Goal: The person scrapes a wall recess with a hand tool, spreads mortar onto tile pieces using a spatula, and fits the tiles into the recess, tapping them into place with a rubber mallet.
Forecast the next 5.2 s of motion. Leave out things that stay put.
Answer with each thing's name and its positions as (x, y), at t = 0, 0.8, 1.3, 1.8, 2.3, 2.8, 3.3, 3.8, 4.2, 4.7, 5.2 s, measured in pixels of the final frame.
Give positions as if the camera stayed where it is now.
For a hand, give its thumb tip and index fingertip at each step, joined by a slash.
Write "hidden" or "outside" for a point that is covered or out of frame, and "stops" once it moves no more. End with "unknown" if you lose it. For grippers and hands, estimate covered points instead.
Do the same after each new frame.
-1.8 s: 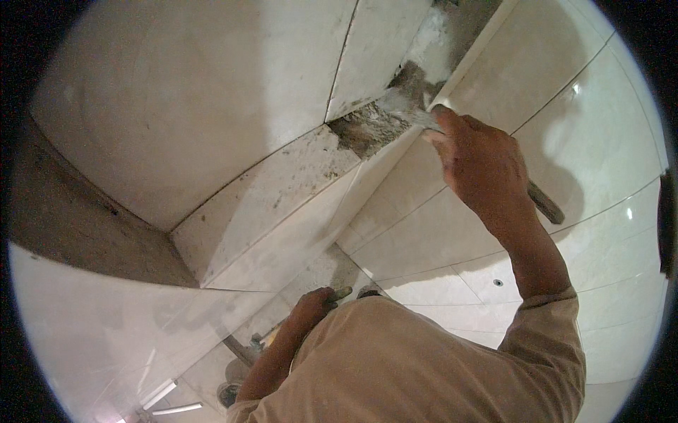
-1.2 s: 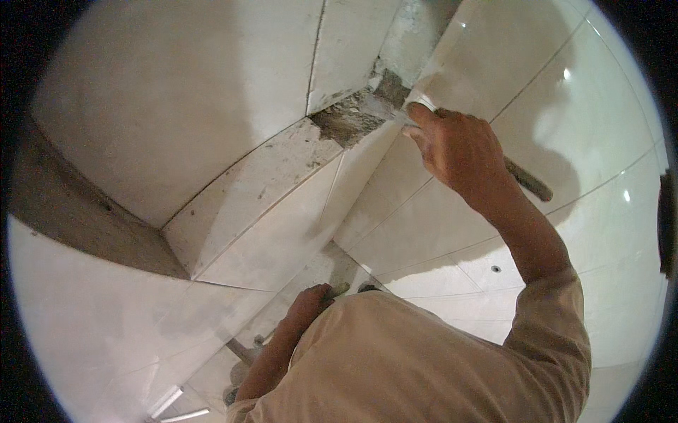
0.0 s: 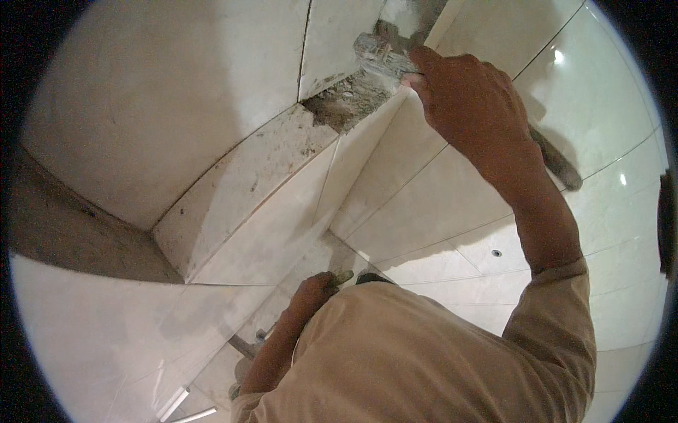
hatchet with wooden handle: (386, 61) (388, 61) (392, 72) (409, 194) (416, 177) (324, 272) (307, 322) (297, 352) (292, 367) (305, 364) (306, 370)
green-handled scraper: (341, 278) (339, 273) (346, 266) (376, 248) (410, 250) (339, 314) hidden hidden hidden hidden hidden
left hand: (337, 290)/(335, 282) (338, 287)/(334, 274) (342, 277)/(339, 265) (394, 241)/(382, 242) (410, 247)/(403, 215) (343, 312)/(329, 297) (320, 385)/(313, 381) (319, 388)/(315, 388) (322, 386)/(319, 388) (331, 379)/(331, 383) (335, 389)/(336, 392)
right hand: (414, 84)/(420, 67) (406, 80)/(414, 66) (409, 102)/(416, 87) (418, 212)/(417, 199) (431, 191)/(412, 188) (399, 112)/(392, 90) (329, 95)/(319, 87) (329, 101)/(310, 98) (330, 123)/(319, 108) (340, 84)/(334, 76) (363, 84)/(350, 69)

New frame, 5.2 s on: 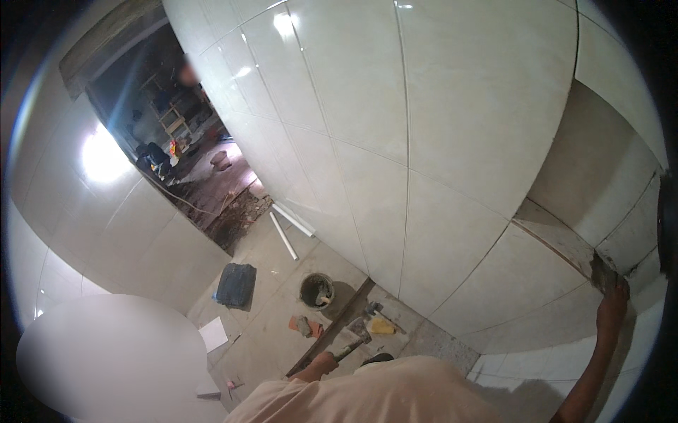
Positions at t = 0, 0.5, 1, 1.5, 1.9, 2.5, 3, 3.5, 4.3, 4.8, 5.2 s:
hatchet with wooden handle: (358, 341) (347, 332) (367, 320) (458, 314) (545, 337) (614, 281) (612, 282) (626, 274) (637, 274) (623, 268) (626, 271)
green-handled scraper: hidden hidden hidden (414, 322) (485, 345) (380, 323) (349, 357) (359, 346) (343, 352) (340, 345) (344, 340)
left hand: (336, 365)/(331, 366) (351, 348)/(348, 346) (347, 342)/(346, 338) (414, 330)/(420, 319) (484, 359)/(497, 348) (381, 334)/(380, 332) (357, 356)/(353, 360) (358, 354)/(356, 356) (346, 360)/(345, 361) (339, 351)/(338, 352) (343, 348)/(341, 351)
right hand: (613, 292)/(618, 276) (608, 287)/(612, 269) (590, 267)/(590, 257) (547, 339)/(548, 336) (523, 351)/(527, 341) (609, 298)/(617, 291) (606, 302)/(613, 295) (623, 292)/(628, 287) (631, 290)/(639, 290) (618, 281)/(624, 287) (621, 279)/(629, 279)

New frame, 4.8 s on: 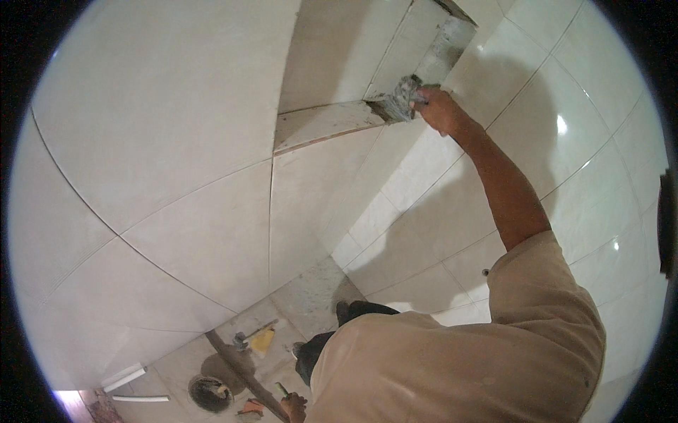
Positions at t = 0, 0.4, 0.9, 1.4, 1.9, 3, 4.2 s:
hatchet with wooden handle: (408, 94) (413, 93) (397, 99) (391, 98) (407, 102) (405, 104) (406, 93)
green-handled scraper: (284, 391) (276, 384) (287, 381) (276, 381) (280, 384) (273, 357) (293, 372)
left hand: (292, 393)/(293, 395) (285, 386)/(288, 390) (295, 382)/(295, 386) (289, 381)/(288, 385) (292, 384)/(290, 388) (282, 359)/(275, 363) (303, 373)/(301, 381)
right hand: (415, 106)/(419, 105) (416, 102)/(421, 96) (407, 104)/(404, 93) (402, 108)/(402, 104) (418, 114)/(417, 105) (416, 114)/(419, 113) (425, 107)/(425, 102)

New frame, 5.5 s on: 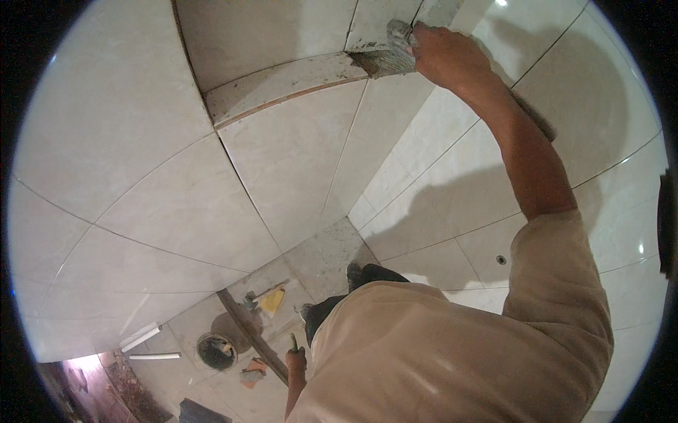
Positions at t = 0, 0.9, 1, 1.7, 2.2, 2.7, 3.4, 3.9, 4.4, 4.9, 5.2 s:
hatchet with wooden handle: (400, 37) (379, 48) (396, 37) (406, 43) (415, 42) (414, 43) (410, 41) (403, 44) (410, 43) (410, 46) (407, 36)
right hand: (417, 49)/(424, 45) (403, 61)/(405, 54) (413, 56)/(417, 49) (424, 55)/(428, 49) (424, 46)/(436, 46) (425, 51)/(437, 45) (421, 49)/(431, 46) (417, 51)/(423, 47) (426, 50)/(431, 41) (423, 51)/(428, 46) (421, 42)/(426, 38)

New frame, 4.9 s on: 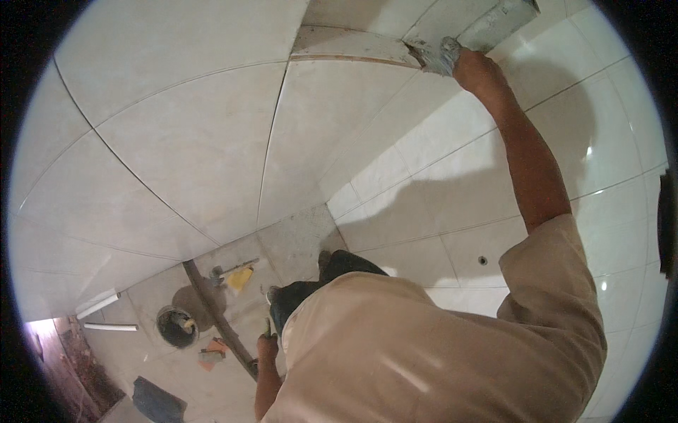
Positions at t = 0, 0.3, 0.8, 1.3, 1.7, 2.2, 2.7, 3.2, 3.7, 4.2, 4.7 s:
hatchet with wooden handle: (449, 55) (449, 46) (449, 50) (457, 49) (453, 57) (458, 54) (461, 54) (461, 54) (458, 66) (387, 224) (394, 253)
green-handled scraper: (268, 328) (270, 333) (270, 334) (267, 328) (269, 328) (268, 335) (266, 331) (270, 334) (262, 304) (437, 55) (455, 40)
left hand: (276, 332)/(272, 336) (278, 340)/(273, 342) (277, 339)/(272, 342) (276, 335)/(270, 339) (274, 337)/(269, 340) (275, 342)/(268, 347) (275, 338)/(267, 342) (277, 341)/(270, 345) (268, 311)/(255, 307) (451, 77)/(451, 59) (453, 49)/(454, 40)
right hand: (461, 62)/(464, 59) (460, 55)/(463, 52) (459, 57)/(462, 51) (468, 61)/(471, 50) (466, 73)/(472, 65) (461, 61)/(467, 54) (459, 62)/(469, 61) (458, 65)/(469, 64) (456, 79)/(467, 72) (386, 227)/(388, 230) (392, 260)/(394, 265)

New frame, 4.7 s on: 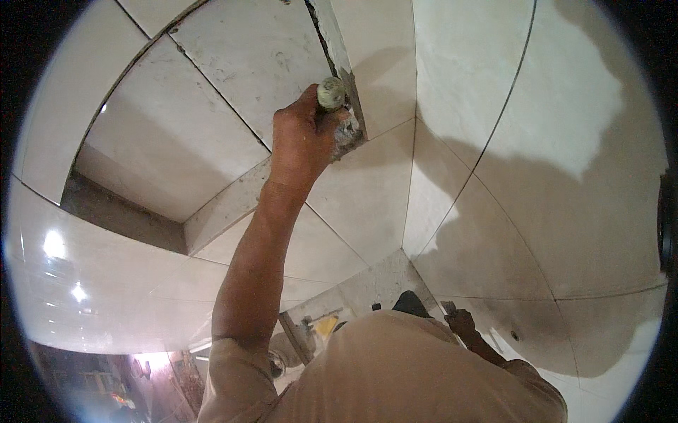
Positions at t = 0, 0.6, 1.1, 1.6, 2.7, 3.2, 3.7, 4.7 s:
hatchet with wooden handle: (449, 309) (447, 302) (448, 303) (448, 302) (446, 295) (407, 312) (328, 332) (298, 352)
green-handled scraper: (333, 97) (308, 123) (269, 162) (305, 145) (335, 280) (336, 360) (328, 359) (298, 363)
left hand: (337, 112)/(333, 98) (321, 130)/(318, 120) (293, 160)/(288, 148) (330, 145)/(328, 133) (369, 281)/(364, 281) (368, 352)/(370, 352) (348, 350)/(350, 350) (309, 373)/(309, 386)
right hand: (444, 317)/(450, 321) (458, 306)/(463, 311) (470, 297)/(474, 301) (455, 306)/(456, 307) (445, 307)/(450, 308) (395, 315)/(398, 306) (339, 331)/(334, 326) (281, 352)/(277, 350)

